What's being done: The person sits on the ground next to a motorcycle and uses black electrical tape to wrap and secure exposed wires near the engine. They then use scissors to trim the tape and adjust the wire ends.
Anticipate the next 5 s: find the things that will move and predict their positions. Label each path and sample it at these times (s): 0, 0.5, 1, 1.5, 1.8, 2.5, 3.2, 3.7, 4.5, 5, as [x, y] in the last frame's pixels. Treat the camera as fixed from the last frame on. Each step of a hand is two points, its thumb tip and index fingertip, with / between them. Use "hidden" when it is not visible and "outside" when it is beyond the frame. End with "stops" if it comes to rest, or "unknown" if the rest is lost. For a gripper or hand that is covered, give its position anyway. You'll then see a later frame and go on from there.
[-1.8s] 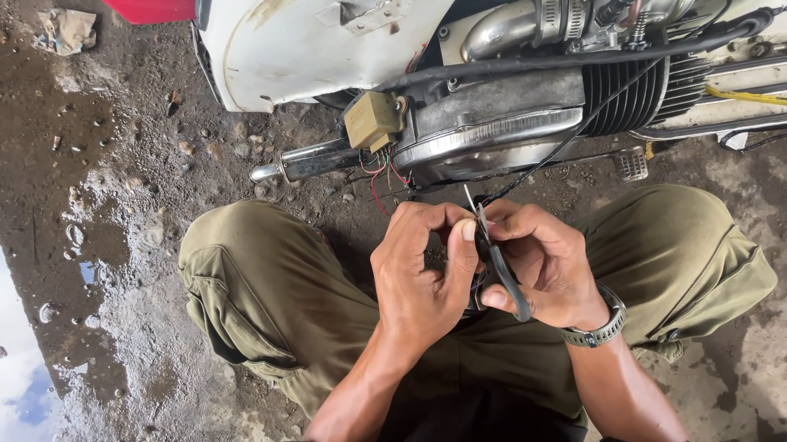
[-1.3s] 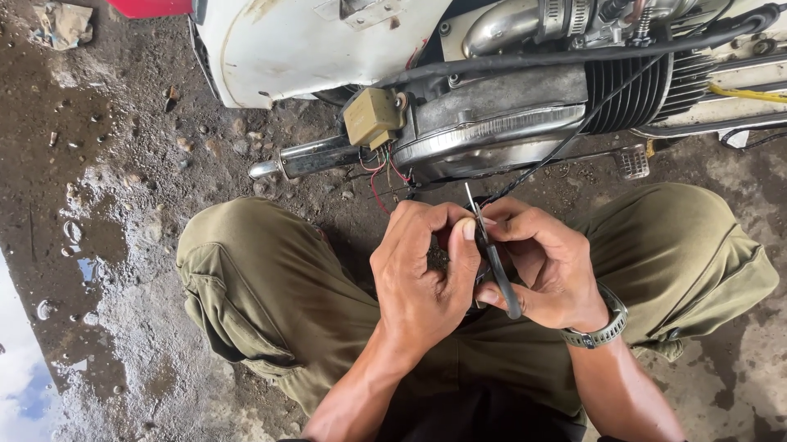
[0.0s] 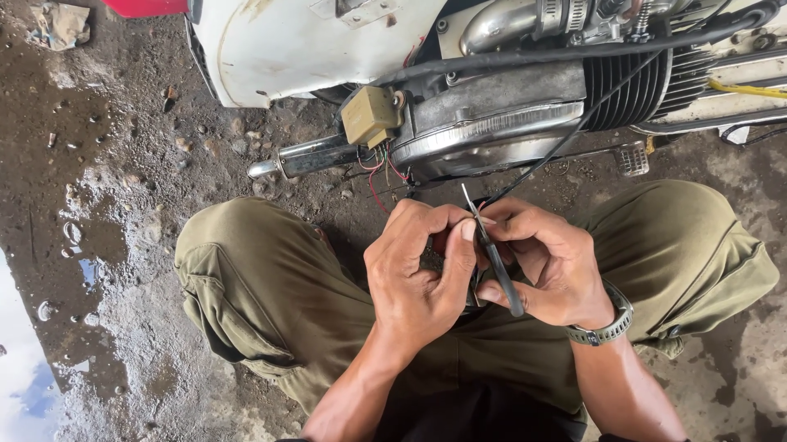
black-handled scissors: [491, 249] [498, 252] [490, 250] [496, 255] [486, 251] [495, 253] [550, 235] [607, 209] [533, 256] hidden
thin black cable: [541, 161] [544, 163] [540, 164] [547, 166] [543, 166] [546, 168] [548, 167] [544, 167] [501, 176] [501, 176]
short wire with stripped end: [476, 220] [478, 225] [471, 222] [477, 227] [471, 221] [476, 228] [482, 235] [460, 231] [388, 224] [342, 207]
left hand: [462, 220]/[473, 221] [469, 222]/[477, 230] [460, 221]/[473, 227] [477, 234]/[488, 242] [458, 221]/[467, 229] [473, 231]/[486, 240] [476, 240]/[477, 250] [447, 238]/[449, 242] [381, 238]/[387, 232] [343, 218]/[349, 210]
right hand: [479, 293]/[486, 246] [490, 303]/[493, 249] [480, 298]/[486, 247] [500, 301]/[496, 248] [476, 291]/[486, 243] [494, 300]/[493, 248] [495, 243]/[566, 220] [546, 223]/[622, 196] [541, 270]/[526, 239] [451, 257]/[440, 248]

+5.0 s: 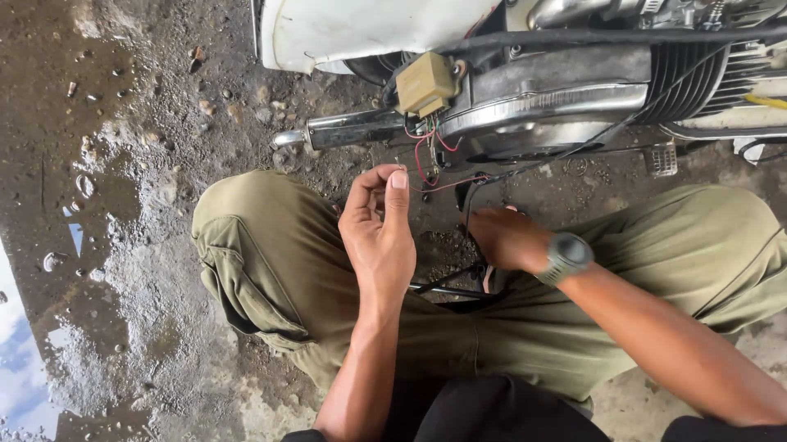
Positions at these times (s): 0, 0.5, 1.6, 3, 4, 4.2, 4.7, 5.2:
thin black cable: [578, 147] [578, 147] [578, 147] [579, 120] [581, 121] [582, 122] [582, 122] [590, 118]
short wire with stripped end: [397, 167] [409, 176] [459, 170] [473, 179] stops
left hand: [398, 177]/[402, 171] [411, 191]/[417, 186] [452, 180]/[456, 184] [466, 192]/[465, 200] stops
right hand: [476, 239]/[464, 230] [437, 229]/[435, 223] [497, 154]/[486, 130] [480, 180]/[484, 165] [482, 179]/[488, 167] [483, 179]/[490, 166] [481, 177]/[492, 177] [478, 178]/[495, 171]

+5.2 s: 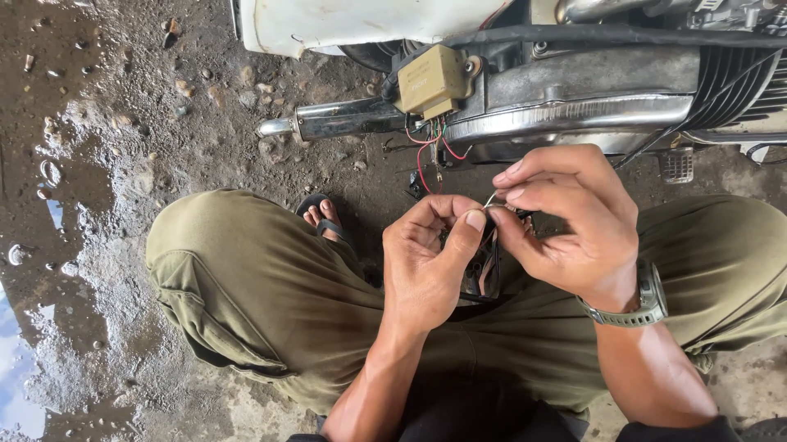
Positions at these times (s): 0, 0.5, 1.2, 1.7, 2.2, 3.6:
left hand: [476, 214]/[478, 218] [481, 213]/[482, 222] [482, 211]/[483, 220] [480, 209]/[478, 220] [486, 201]/[485, 203] [469, 188]/[473, 203]
right hand: [493, 203]/[515, 198] [498, 196]/[509, 191] [498, 193]/[503, 190] [499, 193]/[502, 192] [501, 200]/[499, 198] [499, 207]/[500, 204]

